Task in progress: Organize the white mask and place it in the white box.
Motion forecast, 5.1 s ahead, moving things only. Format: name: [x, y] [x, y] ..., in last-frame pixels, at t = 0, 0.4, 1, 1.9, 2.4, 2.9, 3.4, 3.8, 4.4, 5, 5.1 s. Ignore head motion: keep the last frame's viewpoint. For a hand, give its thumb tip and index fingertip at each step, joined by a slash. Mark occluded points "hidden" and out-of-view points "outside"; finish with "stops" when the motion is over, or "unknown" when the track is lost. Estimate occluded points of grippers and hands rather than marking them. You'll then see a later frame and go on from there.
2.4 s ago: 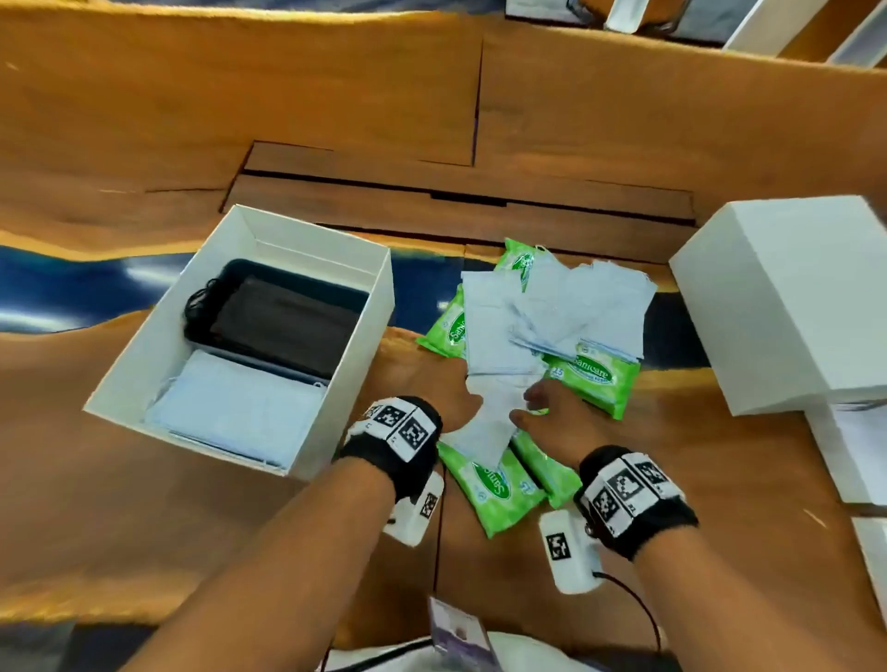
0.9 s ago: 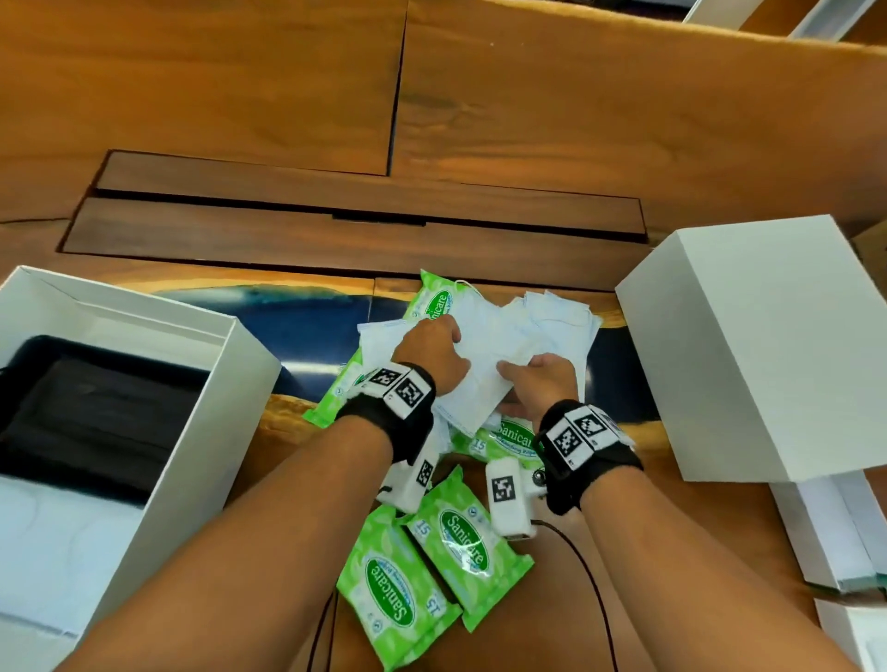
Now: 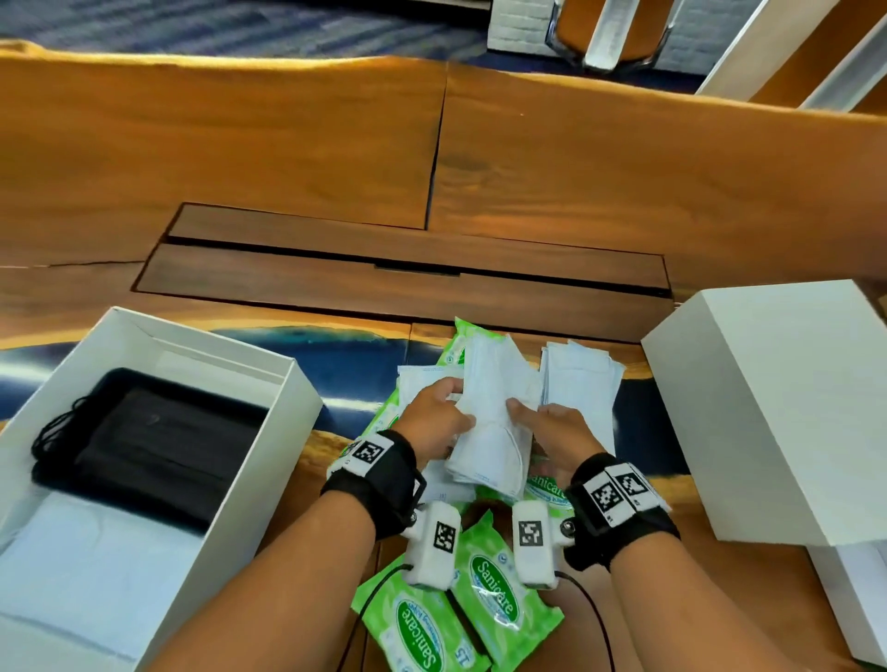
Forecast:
stack of white masks: [493, 416] [475, 442] [372, 463] [389, 499] [361, 532] [308, 534] [189, 530] [199, 535] [127, 525] [150, 562] [133, 561]
left hand: [470, 417]/[477, 393] [442, 394]/[465, 413] [318, 433]/[356, 434] [245, 483]/[295, 444] [262, 501]/[263, 456] [158, 547]/[156, 481] [82, 587]/[120, 509] [79, 541]/[97, 499] outside [83, 578]/[89, 543] [91, 590]/[96, 557]
right hand: [507, 405]/[519, 419] [481, 437]/[476, 424] [378, 441]/[365, 434] [418, 566]/[439, 494] [363, 591]/[394, 513] [309, 585]/[327, 519] [213, 602]/[261, 558] [121, 591]/[167, 547] [102, 552]/[94, 524] [98, 558]/[95, 557] [93, 609]/[101, 594]

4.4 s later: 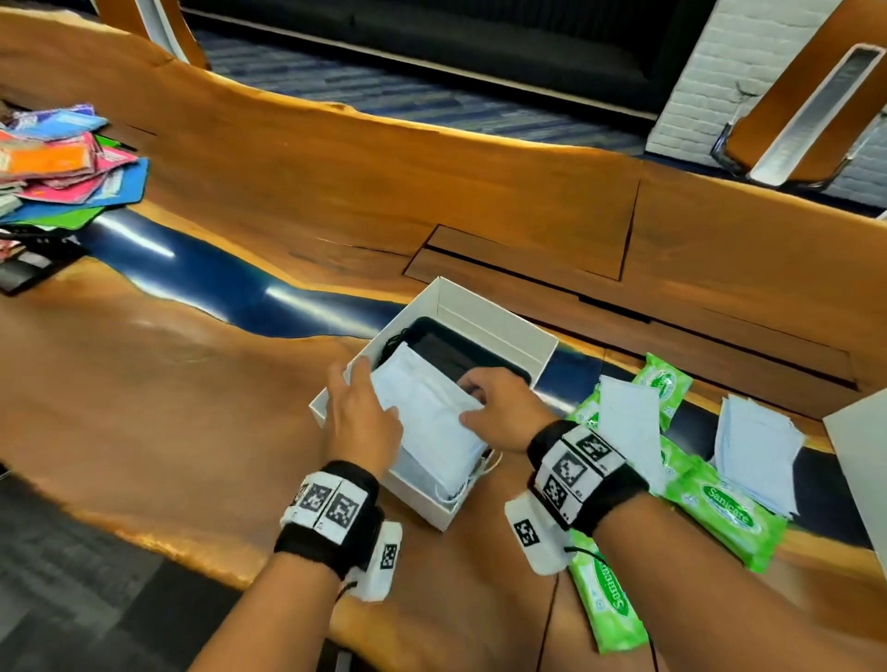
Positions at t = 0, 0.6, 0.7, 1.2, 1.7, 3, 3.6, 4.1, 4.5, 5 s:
stack of white masks: [430, 416] [421, 451] [409, 446] [389, 435] stops
stack of white masks: [757, 453] [757, 453] [757, 453] [757, 453] [757, 453] [748, 447] [678, 484] [631, 516] [623, 490] [657, 476]
thin bunch of bluish-white masks: [631, 427] [631, 427] [631, 427] [631, 427] [637, 424] hidden hidden hidden hidden [674, 562]
left hand: [391, 405]/[366, 357] [409, 437]/[402, 420] [413, 446]/[406, 431] [551, 395]/[545, 402] [631, 442]/[610, 418] [754, 445]/[743, 436] [688, 457]/[668, 454] [628, 521]/[620, 509] [633, 464]/[632, 466] [615, 427]/[594, 403]
right hand: [464, 412]/[455, 396] [437, 422]/[442, 419] [431, 452]/[430, 447] [543, 421]/[529, 402] [641, 445]/[664, 434] [747, 438]/[750, 442] [699, 479]/[709, 480] [657, 525]/[668, 534] [652, 493]/[647, 487] [699, 506]/[700, 482]

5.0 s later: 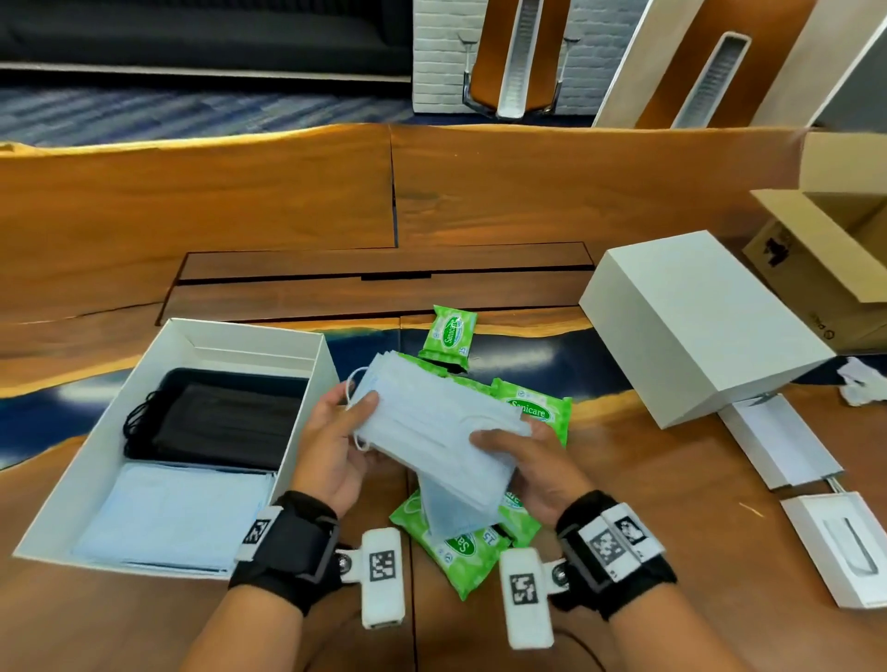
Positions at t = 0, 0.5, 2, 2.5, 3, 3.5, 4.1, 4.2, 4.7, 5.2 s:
stack of white masks: [437, 427] [452, 398] [204, 514] [203, 521] [171, 519] stops
thin bunch of bluish-white masks: [455, 510] [455, 510] [455, 510] [455, 510] [445, 460] [450, 459] [398, 429] [380, 437] [391, 420] [363, 412]
left hand: [379, 402]/[367, 384] [389, 401]/[388, 395] [95, 529]/[108, 497] [154, 510]/[141, 503] [436, 460]/[422, 459] [419, 440]/[417, 432] [385, 393]/[412, 392] [366, 401]/[410, 391] [334, 385]/[346, 370] [293, 396]/[299, 370]
right hand: [468, 438]/[467, 415] [466, 427]/[462, 407] [237, 492]/[237, 495] [213, 516]/[205, 494] [461, 461]/[489, 440] [463, 439]/[466, 433] [413, 459]/[417, 458] [399, 461]/[425, 448] [444, 410]/[449, 396] [445, 420]/[411, 408]

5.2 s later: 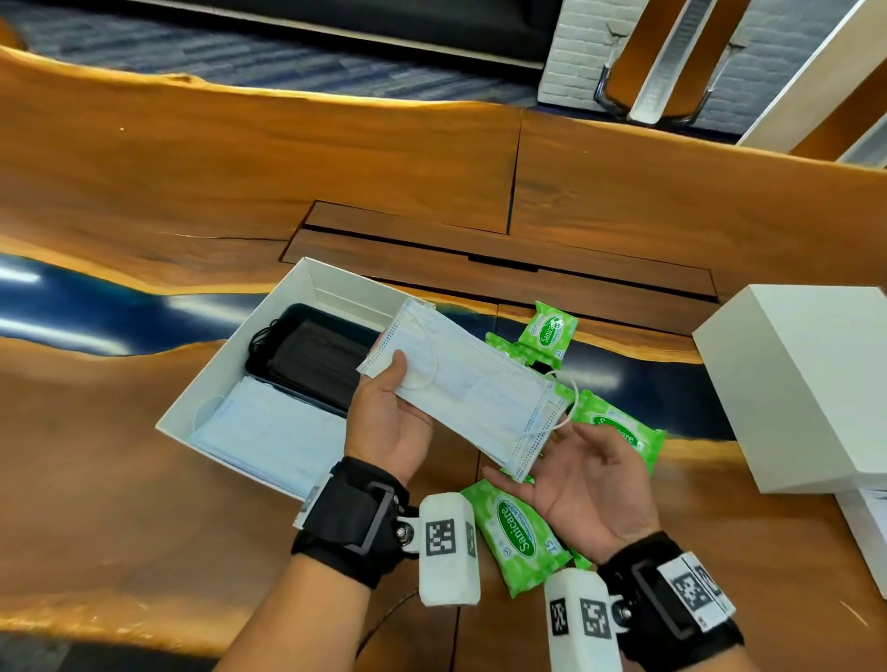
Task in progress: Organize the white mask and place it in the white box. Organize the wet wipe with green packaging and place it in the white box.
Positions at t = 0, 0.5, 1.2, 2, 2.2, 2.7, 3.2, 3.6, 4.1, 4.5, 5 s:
thin bunch of bluish-white masks: [467, 388] [496, 422] [475, 416] [286, 437] [298, 444] [294, 439] [256, 434] stops
green wet wipe pack: [573, 496] [573, 496] [573, 496] [573, 496] [573, 496] [573, 496] [573, 496] [573, 496] [574, 497] [578, 499] [529, 433]
left hand: [409, 355]/[415, 332] [424, 366]/[438, 366] [403, 380]/[417, 376] [209, 409]/[228, 395] [217, 411]/[238, 397] [249, 433]/[255, 418] [402, 424]/[407, 426] [494, 504]/[504, 472] [509, 563]/[514, 476] [503, 528]/[491, 484] [515, 392]/[515, 386]
right hand: [559, 419]/[521, 398] [548, 378]/[537, 380] [514, 397]/[501, 389] [327, 426]/[324, 424] [342, 429]/[336, 435] [297, 483]/[308, 482] [409, 435]/[407, 435] [575, 513]/[581, 493] [562, 542]/[591, 495] [569, 520]/[578, 482] [530, 428]/[528, 419]

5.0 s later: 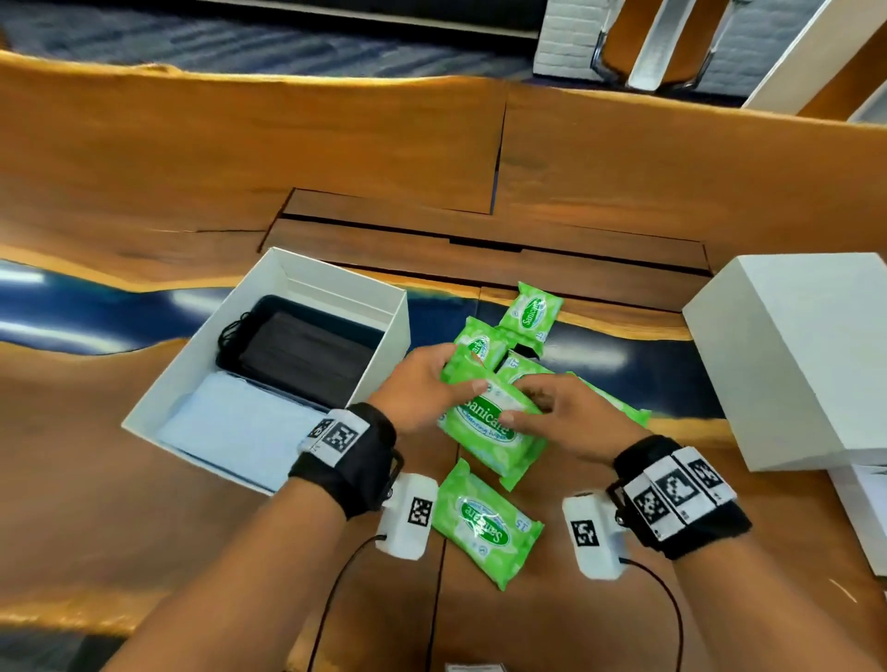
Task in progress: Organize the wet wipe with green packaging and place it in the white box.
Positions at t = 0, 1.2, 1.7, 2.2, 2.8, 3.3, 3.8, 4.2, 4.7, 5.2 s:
open white box: [277, 371] [277, 371] [302, 378] [322, 418] [314, 410] stops
green wet wipe pack: [492, 420] [360, 288] [375, 315] [380, 328] [398, 336] [396, 336] [381, 335] [367, 335] stops
green wet wipe pack: [485, 524] [485, 524] [485, 524] [485, 524] [485, 524] [485, 524] [502, 516] [512, 477] [476, 353] [399, 287]
left hand: [481, 378]/[481, 371] [340, 291]/[349, 269] [343, 312]/[369, 307] [374, 344]/[391, 323] [393, 343]/[414, 340] [397, 360]/[412, 327] [431, 334]/[433, 324] [491, 389]/[498, 368] [472, 339]/[459, 315] [397, 285]/[394, 272]
right hand: [496, 414]/[496, 404] [390, 294]/[388, 276] [404, 314]/[401, 318] [401, 303]/[396, 298] [415, 313]/[411, 321] [437, 322]/[450, 331] [484, 542]/[527, 505] [514, 495]/[516, 465] [506, 366]/[509, 348] [429, 313]/[442, 304]

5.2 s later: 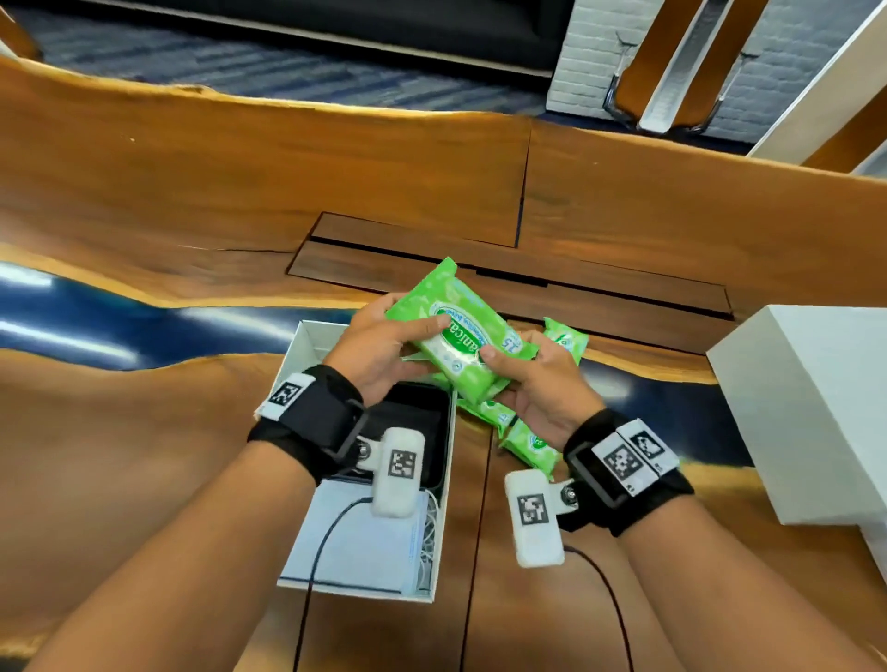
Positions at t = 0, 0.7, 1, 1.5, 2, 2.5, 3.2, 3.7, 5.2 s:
green wet wipe pack: [459, 330] [416, 312] [411, 336] [420, 348] [427, 362] [420, 361] [427, 365] stops
green wet wipe pack: [631, 448] [631, 448] [631, 448] [631, 448] [631, 448] [631, 448] [631, 448] [615, 452] [486, 332]
left hand: [449, 324]/[443, 309] [398, 320]/[414, 307] [390, 339]/[413, 315] [412, 353]/[404, 336] [410, 359]/[410, 347] [408, 359]/[394, 348] [417, 328]/[400, 338] [580, 394]/[574, 379] [446, 338]/[439, 316]
right hand: [479, 353]/[490, 344] [425, 316]/[423, 293] [440, 337]/[428, 327] [469, 354]/[442, 340] [456, 362]/[445, 370] [463, 368]/[447, 379] [493, 349]/[489, 352] [591, 419]/[596, 398] [491, 352]/[509, 338]

